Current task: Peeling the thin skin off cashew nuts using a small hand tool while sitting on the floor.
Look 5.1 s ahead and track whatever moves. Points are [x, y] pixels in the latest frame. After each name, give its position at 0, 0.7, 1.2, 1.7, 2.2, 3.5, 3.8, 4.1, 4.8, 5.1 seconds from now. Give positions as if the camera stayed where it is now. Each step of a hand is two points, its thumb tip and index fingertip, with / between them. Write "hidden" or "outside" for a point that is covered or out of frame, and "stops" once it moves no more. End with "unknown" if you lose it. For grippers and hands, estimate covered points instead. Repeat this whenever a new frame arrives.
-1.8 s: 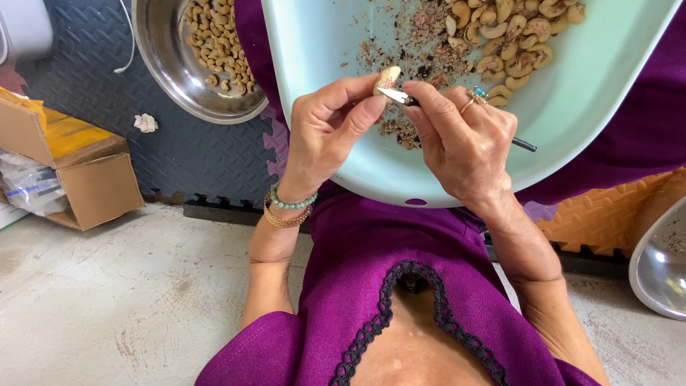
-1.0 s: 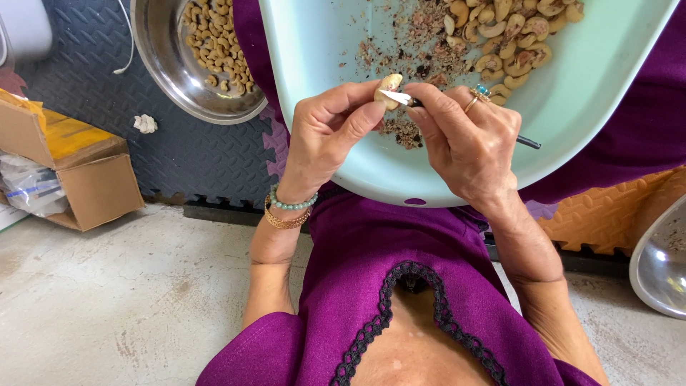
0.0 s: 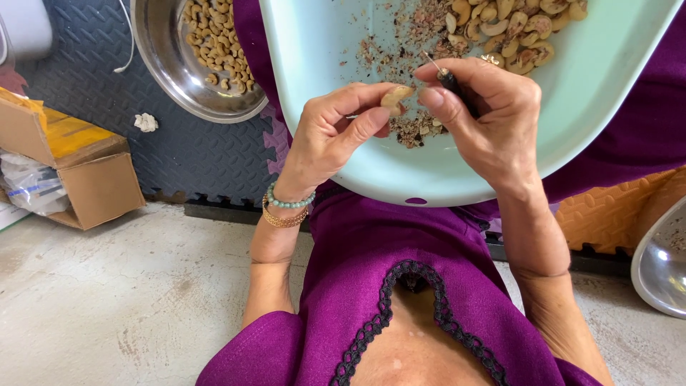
small black-handled peeling knife: [454, 89] [448, 101] [441, 110] [449, 113] [499, 156] [490, 191] [491, 172] [485, 197] [487, 190] [489, 191]
cashew nut: [396, 98] [397, 88] [393, 93] [408, 101] [431, 140] [429, 162] [424, 172] [416, 154] [426, 141] [427, 141]
left hand: [389, 119]/[398, 91] [390, 106]/[396, 71] [385, 102]/[385, 72] [401, 106]/[408, 78] [423, 148]/[429, 114] [426, 180]/[413, 160] [417, 185]/[418, 154] [405, 164]/[411, 129] [412, 153]/[418, 118] [414, 151]/[425, 121]
right hand: [420, 96]/[423, 72] [408, 104]/[417, 89] [404, 113]/[407, 102] [416, 116]/[419, 110] [455, 143]/[460, 133] [448, 160]/[455, 150] [467, 161]/[468, 142] [447, 169]/[453, 158] [449, 162]/[456, 153] [451, 160]/[458, 154]

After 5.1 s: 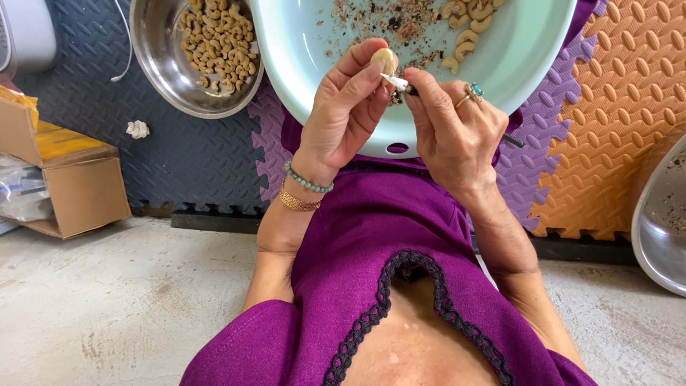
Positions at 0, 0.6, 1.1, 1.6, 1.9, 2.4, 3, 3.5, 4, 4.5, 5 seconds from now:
small black-handled peeling knife: [448, 108] [453, 106] [455, 106] [452, 106] [449, 109] [450, 108] [447, 98] [444, 97] [439, 111] [447, 97] [431, 102]
cashew nut: [385, 62] [385, 67] [384, 68] [382, 67] [384, 68] [387, 76] [399, 79] [392, 75] [391, 62] [397, 82] [398, 76]
left hand: [374, 72]/[381, 44] [374, 77]/[380, 45] [375, 81]/[376, 48] [370, 76]/[377, 44] [374, 74]/[381, 46] [374, 82]/[383, 55] [392, 99]/[388, 68] [384, 96]/[377, 62] [384, 89]/[375, 65] [381, 95]/[379, 69] [394, 95]/[393, 59]
right hand: [411, 86]/[413, 71] [413, 87]/[415, 69] [414, 85]/[416, 69] [416, 88]/[416, 71] [412, 90]/[412, 75] [409, 86]/[411, 71] [406, 93]/[412, 71] [424, 95]/[422, 57] [408, 94]/[410, 72] [410, 91]/[421, 64] [401, 94]/[414, 88]

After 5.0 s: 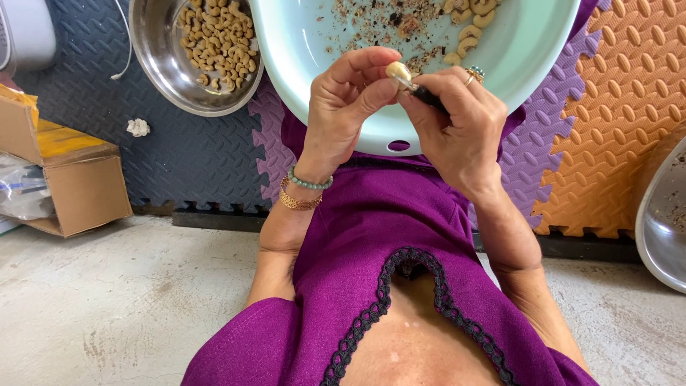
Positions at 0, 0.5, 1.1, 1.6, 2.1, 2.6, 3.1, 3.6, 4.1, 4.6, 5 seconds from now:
small black-handled peeling knife: [431, 100] [448, 101] [450, 103] [453, 105] [454, 112] [457, 111] [456, 110] [456, 113] [454, 111] [451, 114] [455, 98]
cashew nut: [398, 73] [383, 66] [389, 72] [396, 78] [393, 72] [393, 72] [396, 77] [396, 74] [388, 78] stops
left hand: [394, 93]/[392, 56] [372, 71]/[383, 44] [378, 79]/[391, 52] [391, 98]/[395, 57] [395, 101]/[390, 57] [398, 100]/[392, 58] [396, 104]/[393, 60] [398, 99]/[392, 64] [381, 93]/[386, 55] [389, 101]/[390, 60] [385, 105]/[385, 62]
right hand: [401, 92]/[414, 85] [412, 85]/[413, 71] [411, 82]/[414, 69] [411, 86]/[415, 73] [412, 90]/[415, 77] [414, 86]/[419, 73] [419, 90]/[418, 77] [414, 94]/[415, 79] [416, 92]/[415, 79] [408, 94]/[411, 78] [426, 80]/[429, 64]

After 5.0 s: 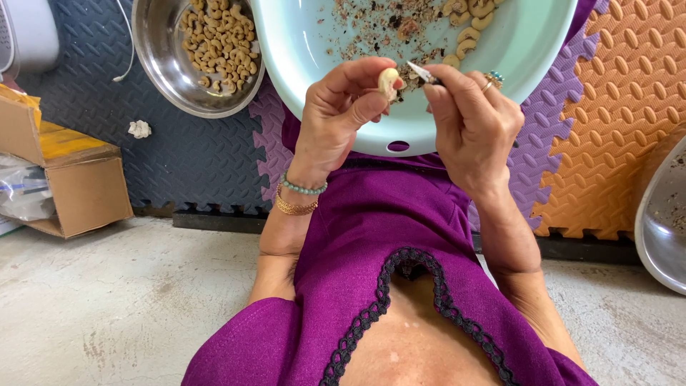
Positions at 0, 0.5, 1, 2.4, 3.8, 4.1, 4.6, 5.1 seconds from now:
small black-handled peeling knife: [456, 99] [449, 94] [448, 108] [435, 112] [449, 106] [462, 93] [454, 112] [454, 107]
cashew nut: [388, 83] [394, 82] [384, 68] [382, 63] [395, 66] [399, 73] stops
left hand: [385, 106]/[386, 63] [382, 95]/[387, 68] [372, 90]/[375, 62] [382, 90]/[373, 71] [390, 90]/[383, 68] [395, 98]/[389, 79] [395, 98]/[372, 79] [391, 100]/[356, 81]
right hand: [426, 81]/[429, 65] [411, 88]/[417, 71] [420, 93]/[414, 76] [400, 95]/[405, 78] [413, 80]/[420, 67] [431, 71]/[436, 54] [418, 93]/[419, 80] [416, 82]/[424, 69]

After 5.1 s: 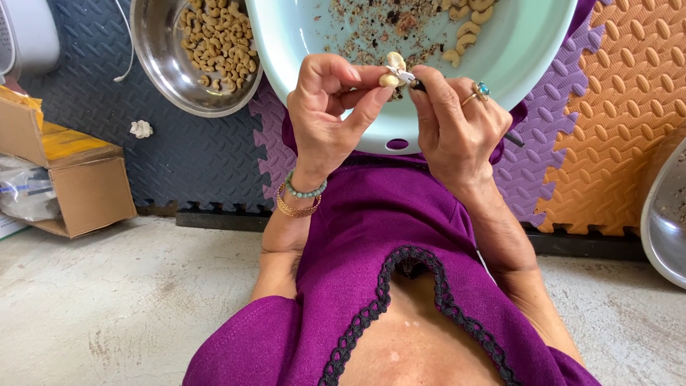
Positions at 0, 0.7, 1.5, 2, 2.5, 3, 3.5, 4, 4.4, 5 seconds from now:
small black-handled peeling knife: [452, 104] [456, 111] [481, 91] [493, 82] [492, 79] [469, 56] [470, 68] [464, 85] [470, 101] [469, 87]
cashew nut: [392, 70] [389, 70] [295, 81] hidden hidden hidden hidden hidden hidden hidden
cashew nut: hidden hidden hidden hidden hidden hidden [432, 60] [418, 58] [420, 55] [431, 72]
left hand: [387, 98]/[352, 80] [382, 98]/[351, 69] [296, 91]/[275, 74] outside outside [432, 59]/[443, 50] [424, 78]/[434, 50] [414, 77]/[413, 50] [417, 77]/[414, 49] [421, 93]/[422, 67]
right hand: [413, 79]/[421, 66] [417, 89]/[420, 76] [456, 69]/[456, 53] [475, 62]/[477, 50] [474, 61]/[476, 49] [435, 61]/[445, 36] [434, 73]/[443, 65] [446, 77]/[446, 55] [436, 73]/[441, 59] [431, 79]/[441, 59]

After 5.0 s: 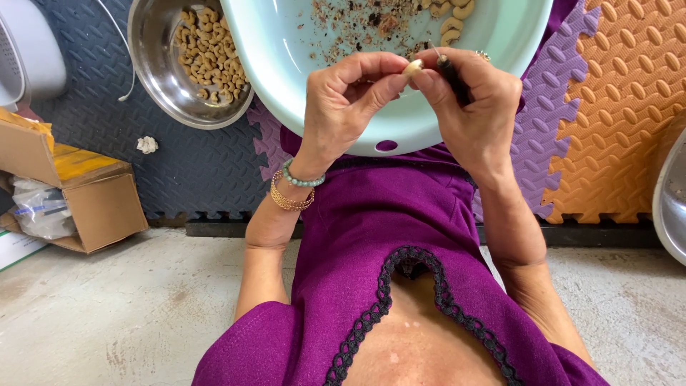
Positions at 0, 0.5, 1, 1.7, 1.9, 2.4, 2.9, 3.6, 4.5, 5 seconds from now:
small black-handled peeling knife: [453, 80] [456, 96] [455, 98] [456, 98] [455, 98] [451, 78] [452, 98] [448, 77] [438, 93] [431, 103]
cashew nut: [413, 69] [397, 56] [398, 54] [397, 56] [396, 55] [401, 71] [388, 60] [396, 68] [377, 65] [380, 63]
left hand: [404, 90]/[403, 64] [395, 75]/[392, 53] [395, 75]/[392, 53] [394, 78]/[389, 59] [393, 75]/[389, 56] [397, 90]/[393, 74] [384, 83]/[381, 59] [392, 88]/[391, 66] [374, 80]/[367, 56] [377, 78]/[366, 60]
right hand: [414, 75]/[423, 55] [423, 77]/[425, 54] [420, 74]/[422, 56] [419, 75]/[419, 59] [417, 75]/[419, 59] [415, 55]/[419, 39] [413, 78]/[413, 65] [411, 77]/[419, 50] [412, 84]/[406, 68] [403, 87]/[402, 69]

